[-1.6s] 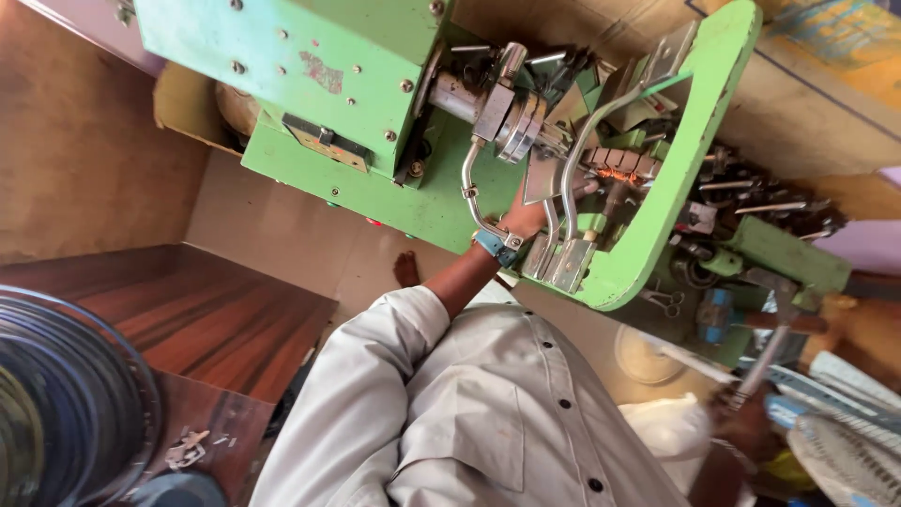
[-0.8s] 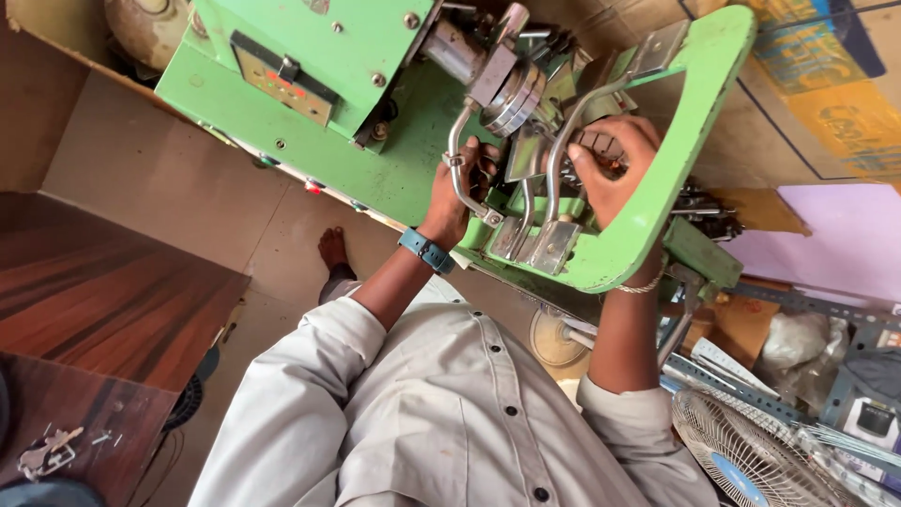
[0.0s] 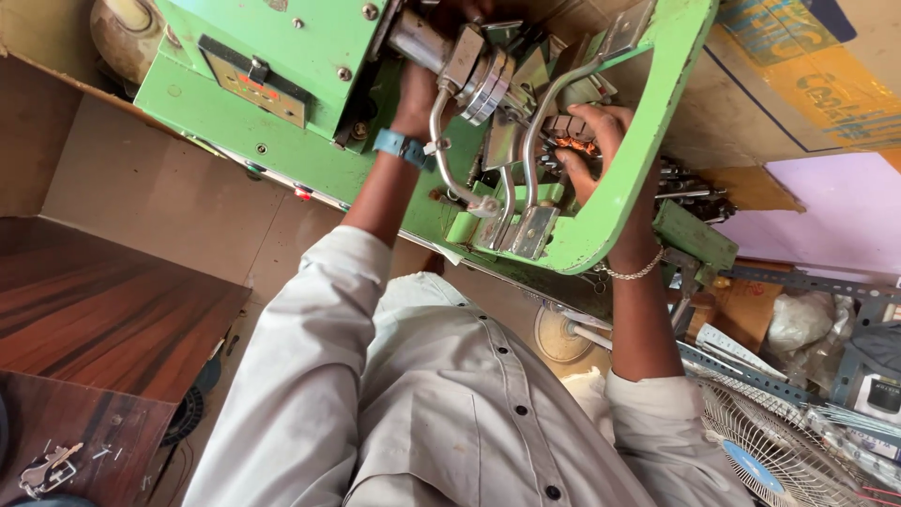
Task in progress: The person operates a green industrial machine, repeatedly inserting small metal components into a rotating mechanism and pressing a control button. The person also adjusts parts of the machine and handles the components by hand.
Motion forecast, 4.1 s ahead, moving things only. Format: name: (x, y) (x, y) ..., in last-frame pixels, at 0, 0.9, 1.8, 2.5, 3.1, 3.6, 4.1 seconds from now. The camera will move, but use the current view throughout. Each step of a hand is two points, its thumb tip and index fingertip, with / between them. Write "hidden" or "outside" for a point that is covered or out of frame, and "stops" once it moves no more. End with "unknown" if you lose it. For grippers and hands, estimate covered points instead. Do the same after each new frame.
copper-wound stator core: (574, 134) (579, 134) (590, 128) (588, 113) (579, 104) (571, 115) (551, 101)
rotating winding head with curved steel arm: (467, 68) hidden (461, 87) (465, 84) (508, 66) stops
left hand: (434, 45)/(453, 46) (511, 93)/(496, 92) (481, 242)/(476, 240) (476, 235)/(488, 231) (236, 190)/(230, 178) (214, 177)/(201, 168) (395, 243)/(389, 236)
right hand: (558, 156)/(577, 110) (561, 148)/(587, 109) (558, 148)/(575, 127) (574, 145)/(590, 130) (566, 143)/(579, 117) (570, 154)/(583, 120) (579, 140)/(600, 104)

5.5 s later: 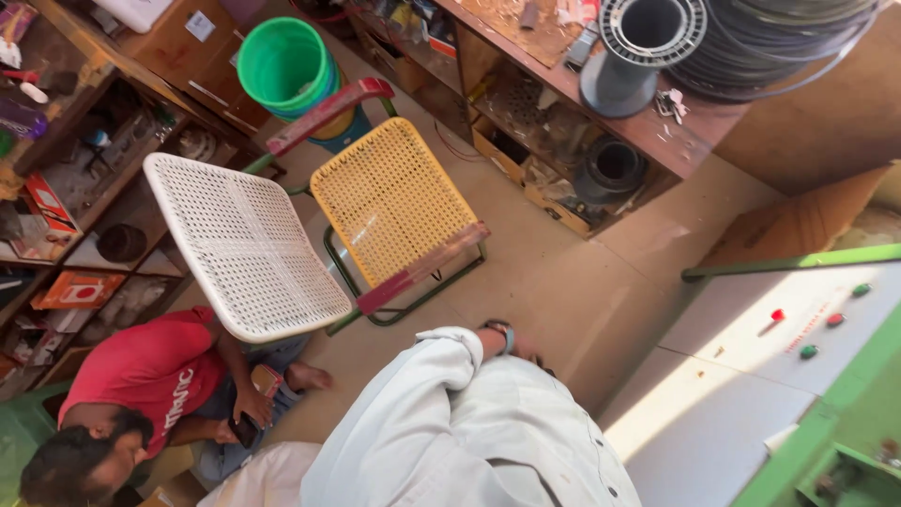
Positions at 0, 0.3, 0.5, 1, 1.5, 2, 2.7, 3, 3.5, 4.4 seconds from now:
left hand: (551, 372)/(552, 367) (506, 395)/(531, 382) (496, 372)/(507, 365) (517, 371)/(519, 365) (563, 406)/(567, 399) (543, 397)/(548, 391) (566, 404)/(570, 400) (549, 389)/(553, 385) (532, 403)/(536, 400) (540, 383)/(543, 380)

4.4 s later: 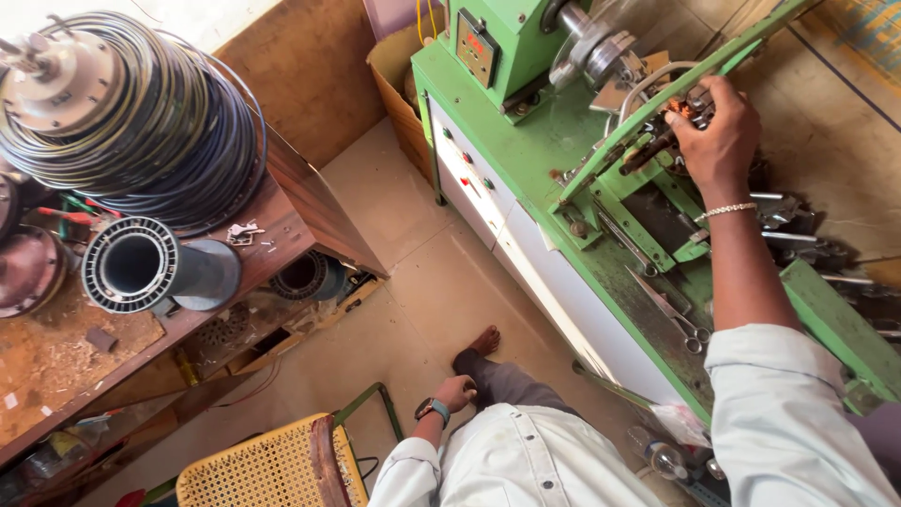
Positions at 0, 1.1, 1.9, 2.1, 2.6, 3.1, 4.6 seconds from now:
copper-wound stator core: (686, 108) (683, 107) (674, 107) (667, 108) (670, 109) (669, 107) (667, 164)
left hand: (478, 391)/(478, 385) (483, 391)/(481, 387) (481, 389)/(480, 385) (483, 390)/(482, 385) (481, 388)/(480, 383) (486, 392)/(484, 385) (489, 183)/(495, 177)
right hand: (670, 118)/(698, 90) (667, 115)/(697, 83) (665, 113)/(694, 81) (662, 115)/(692, 81) (663, 114)/(693, 82) (663, 111)/(691, 81) (668, 148)/(690, 122)

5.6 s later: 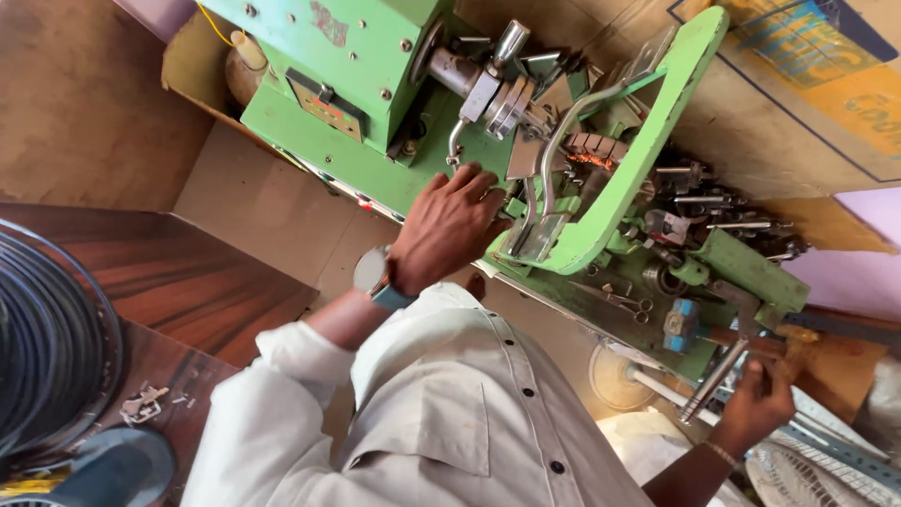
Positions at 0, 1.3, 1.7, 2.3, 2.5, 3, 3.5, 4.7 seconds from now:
copper-wound stator core: (594, 151) (594, 151) (594, 151) (618, 166) (627, 169) (630, 175) (623, 181) (607, 184)
steel lever handle: (714, 380) (795, 358) (792, 366) stops
rotating winding head with curved steel arm: (490, 101) (502, 116) (513, 117) (503, 117) stops
left hand: (499, 227)/(491, 206) (536, 291)/(529, 267) (544, 290)/(534, 269) (474, 247)/(468, 219) (473, 193)/(488, 184) (570, 181)/(566, 157) (573, 188)/(569, 174) (539, 168)/(537, 160)
right hand: (752, 365)/(756, 363) (880, 383)/(876, 374) (793, 252)/(809, 225) (597, 171)/(602, 154) (603, 176)/(608, 156) (601, 182)/(609, 159) (619, 179)/(619, 161) (620, 181)/(620, 153)

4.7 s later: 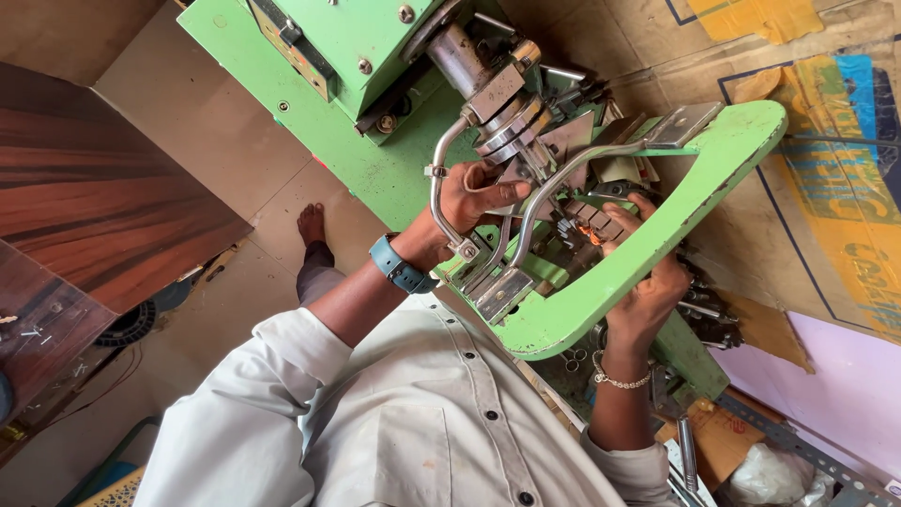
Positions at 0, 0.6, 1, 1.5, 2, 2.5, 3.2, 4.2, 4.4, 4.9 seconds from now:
copper-wound stator core: (591, 223) (599, 224) (602, 220) (608, 218) (610, 210) (617, 206) (628, 200) (599, 211) (619, 202) (619, 202)
steel lever handle: (687, 453) (687, 453) (687, 453) (687, 453) (687, 453) (687, 453) (687, 453) (687, 453) (687, 453) (643, 447)
left hand: (525, 188)/(526, 173) (526, 197)/(529, 193) (510, 180)/(517, 170) (513, 172)/(515, 174) (511, 168)/(515, 178) (503, 162)/(519, 181) (428, 153)/(507, 146) (444, 148)/(522, 164) (457, 154)/(520, 160) (437, 120)/(510, 139)
right hand: (608, 241)/(621, 209) (610, 239)/(621, 204) (598, 236)/(612, 205) (610, 246)/(617, 215) (612, 241)/(623, 218) (614, 239)/(625, 217) (617, 222)/(629, 193) (628, 228)/(630, 198) (684, 274)/(677, 237) (660, 465)/(630, 458)

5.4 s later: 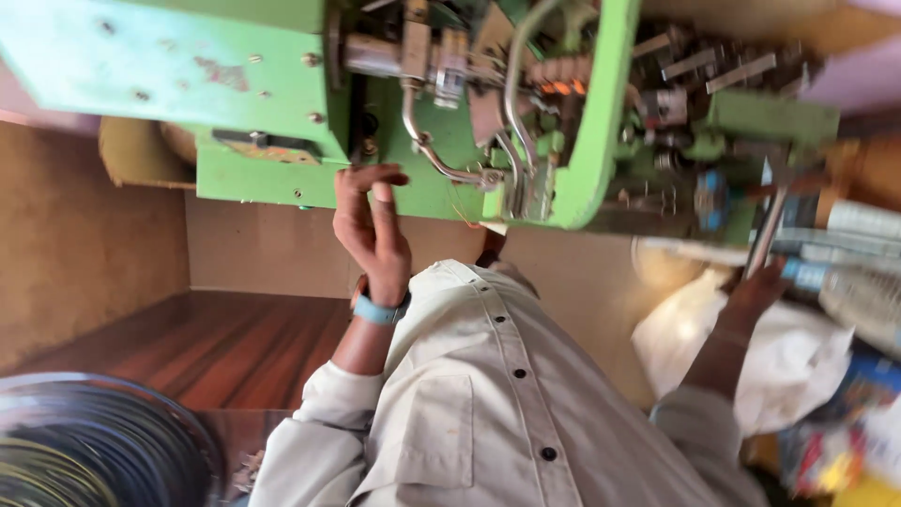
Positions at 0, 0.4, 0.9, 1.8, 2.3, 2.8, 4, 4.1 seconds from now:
steel lever handle: (764, 237) (804, 204) hidden hidden (741, 198) stops
rotating winding head with curved steel arm: (428, 59) (418, 43) (424, 55) (432, 61) stops
thin metal hand tool: hidden hidden hidden (561, 261) (513, 111) (512, 100) (484, 83) (479, 84)
left hand: (398, 178)/(401, 161) (541, 207)/(541, 165) (519, 231)/(535, 197) (457, 250)/(464, 224) (348, 253)/(364, 230) (329, 251)/(349, 233) (282, 231)/(315, 219) (282, 233)/(318, 222)
right hand: (794, 247)/(785, 240) (771, 241)/(758, 241) (661, 182)/(672, 170) (550, 247)/(560, 237) (509, 120)/(526, 113) (507, 110)/(522, 100) (482, 98)/(492, 93) (481, 97)/(494, 91)

